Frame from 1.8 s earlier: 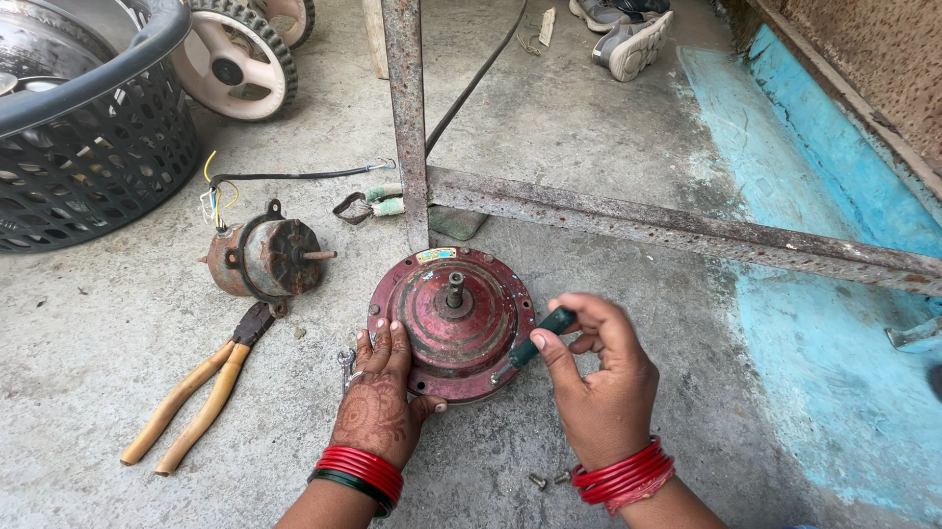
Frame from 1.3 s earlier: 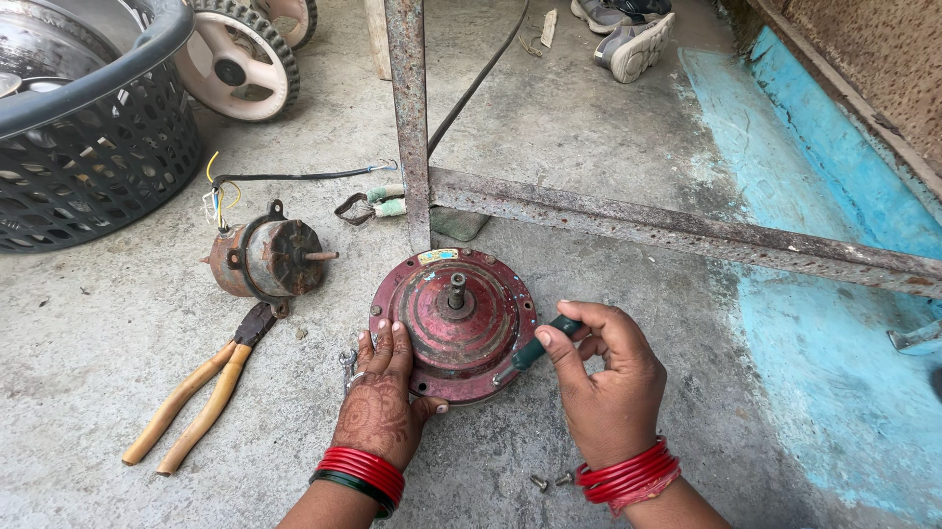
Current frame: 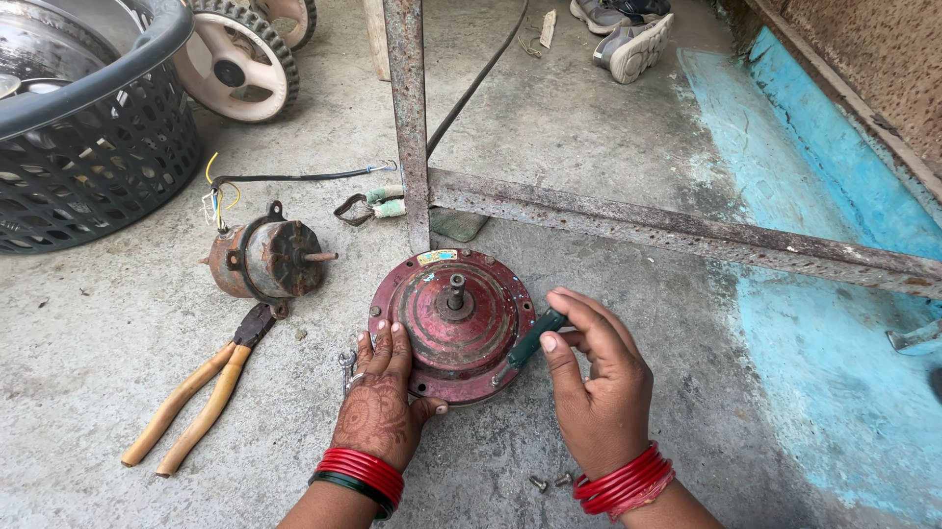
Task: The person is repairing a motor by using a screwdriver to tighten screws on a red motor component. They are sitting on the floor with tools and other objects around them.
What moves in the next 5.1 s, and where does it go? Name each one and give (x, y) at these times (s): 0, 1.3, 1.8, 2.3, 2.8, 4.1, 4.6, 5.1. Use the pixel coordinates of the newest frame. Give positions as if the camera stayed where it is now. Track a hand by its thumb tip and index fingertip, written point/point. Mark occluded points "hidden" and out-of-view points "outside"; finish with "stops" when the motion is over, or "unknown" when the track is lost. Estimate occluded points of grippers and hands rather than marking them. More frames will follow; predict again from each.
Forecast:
green-handled screwdriver: (531, 339) (535, 344) (534, 350) (533, 350) (537, 343) (530, 344) (527, 353) (474, 361)
left hand: (443, 408)/(397, 318) (442, 408)/(397, 318) (443, 409)/(396, 319) (444, 409)/(397, 319) (443, 409)/(398, 320) (443, 407)/(396, 318) (469, 397)/(449, 322) (479, 377)/(477, 320)
right hand: (545, 335)/(554, 295) (527, 343)/(554, 302) (548, 334)/(559, 308) (536, 337)/(552, 309) (524, 346)/(559, 299) (551, 341)/(560, 300) (530, 347)/(540, 309) (487, 382)/(506, 327)

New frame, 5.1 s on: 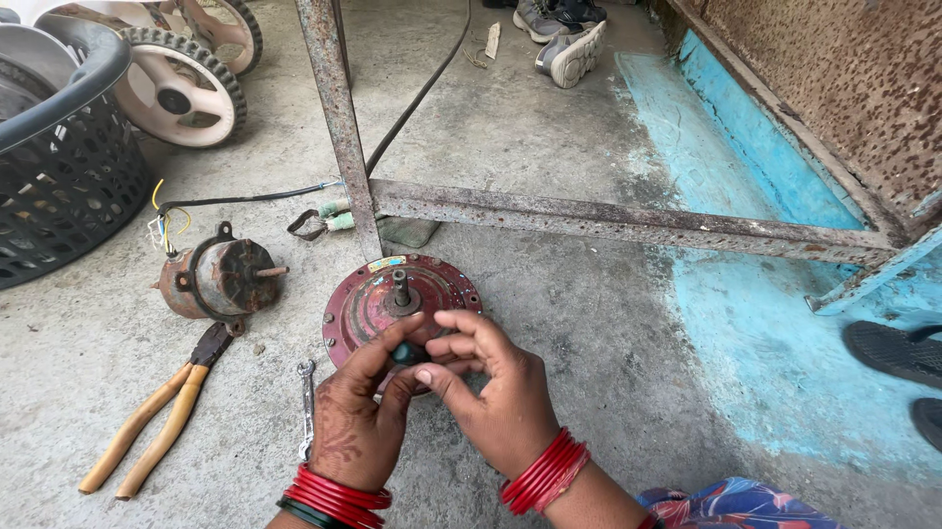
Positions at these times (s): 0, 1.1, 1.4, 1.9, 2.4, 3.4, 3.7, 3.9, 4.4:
green-handled screwdriver: (414, 356) (418, 373) (415, 364) (394, 356) (363, 362) (376, 383) stops
left hand: (421, 370)/(415, 317) (434, 386)/(443, 323) (426, 379)/(425, 336) (410, 358)/(395, 318) (347, 337)/(344, 330) (360, 352)/(361, 353) stops
right hand: (425, 373)/(441, 321) (442, 378)/(435, 359) (469, 353)/(472, 313) (471, 368)/(472, 336) (441, 376)/(445, 362) (440, 386)/(453, 362) (442, 386)/(442, 346) (442, 377)/(444, 362) (442, 379)/(447, 364)

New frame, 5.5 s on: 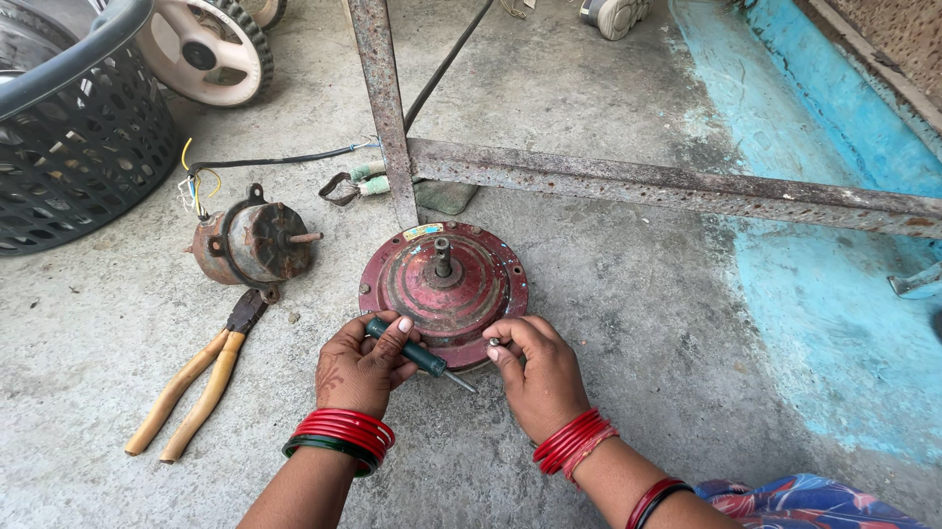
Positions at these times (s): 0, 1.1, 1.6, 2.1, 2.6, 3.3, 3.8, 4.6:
green-handled screwdriver: (418, 354) (418, 354) (419, 353) (419, 352) (419, 355) (452, 345) (570, 264) (543, 277)
small metal screw: (493, 342) hidden hidden hidden (610, 315) (613, 318) hidden hidden
left hand: (403, 322)/(399, 320) (407, 323)/(402, 321) (406, 323)/(402, 322) (404, 324)/(401, 321) (407, 328)/(406, 324) (461, 329)/(453, 308) (445, 370)/(416, 297) (445, 371)/(418, 299)
right hand: (492, 350)/(489, 334) (504, 510)/(507, 486) (495, 463)/(510, 434) (545, 346)/(547, 339) (611, 322)/(604, 311) (464, 381)/(458, 339) (555, 285)/(603, 209) (520, 288)/(544, 235)

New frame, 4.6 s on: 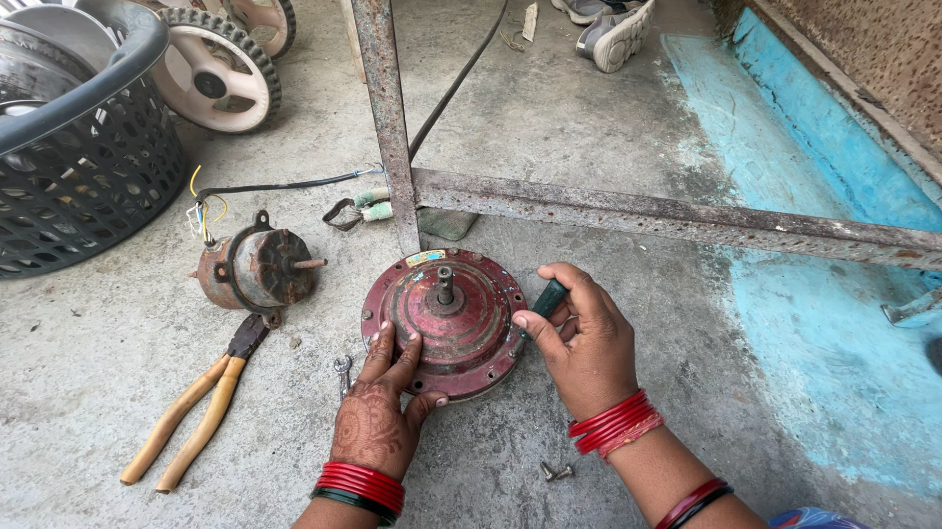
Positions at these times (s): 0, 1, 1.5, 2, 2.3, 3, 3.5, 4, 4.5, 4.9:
green-handled screwdriver: (542, 309) (524, 320) (522, 321) (516, 322) (516, 325) (516, 333) (520, 330) stops
left hand: (444, 401)/(418, 328) (340, 413)/(300, 375) (436, 411)/(401, 321) (439, 395)/(400, 323) (439, 400)/(401, 326) (440, 400)/(402, 325) (441, 402)/(403, 326) (441, 407)/(402, 326) stops
right hand: (519, 319)/(543, 267) (526, 313)/(520, 274) (513, 317)/(531, 271) (510, 321)/(522, 274) (516, 315)/(525, 277) (508, 319)/(527, 287) (514, 315)/(528, 279) (522, 314)/(523, 274) (521, 315)/(528, 275) (530, 312)/(532, 271)

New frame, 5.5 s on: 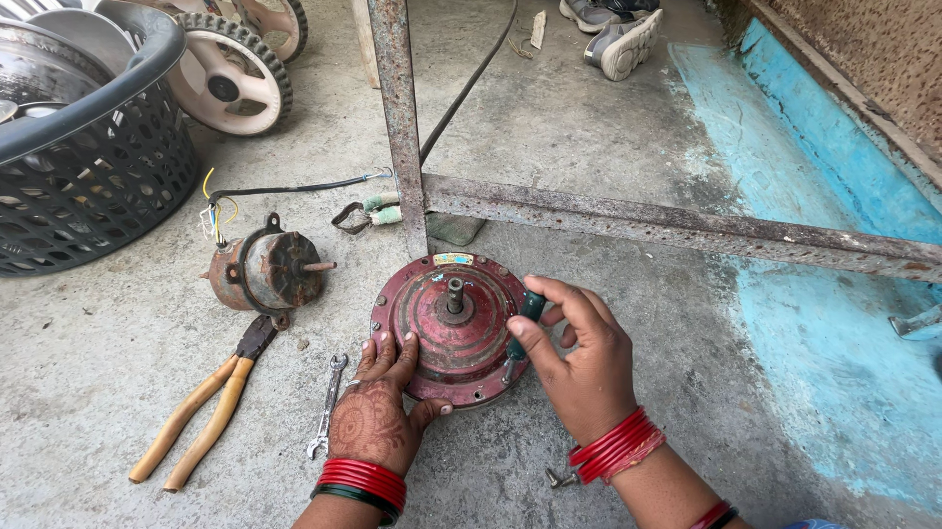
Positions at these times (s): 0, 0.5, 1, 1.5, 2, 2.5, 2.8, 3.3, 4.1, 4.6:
right hand: (517, 324)/(531, 281) (517, 318)/(524, 289) (520, 314)/(533, 283) (523, 311)/(539, 282) (522, 315)/(534, 283) (527, 312)/(541, 280) (520, 317)/(538, 286) (521, 314)/(537, 285) (533, 308)/(542, 289) (538, 309)/(545, 275)

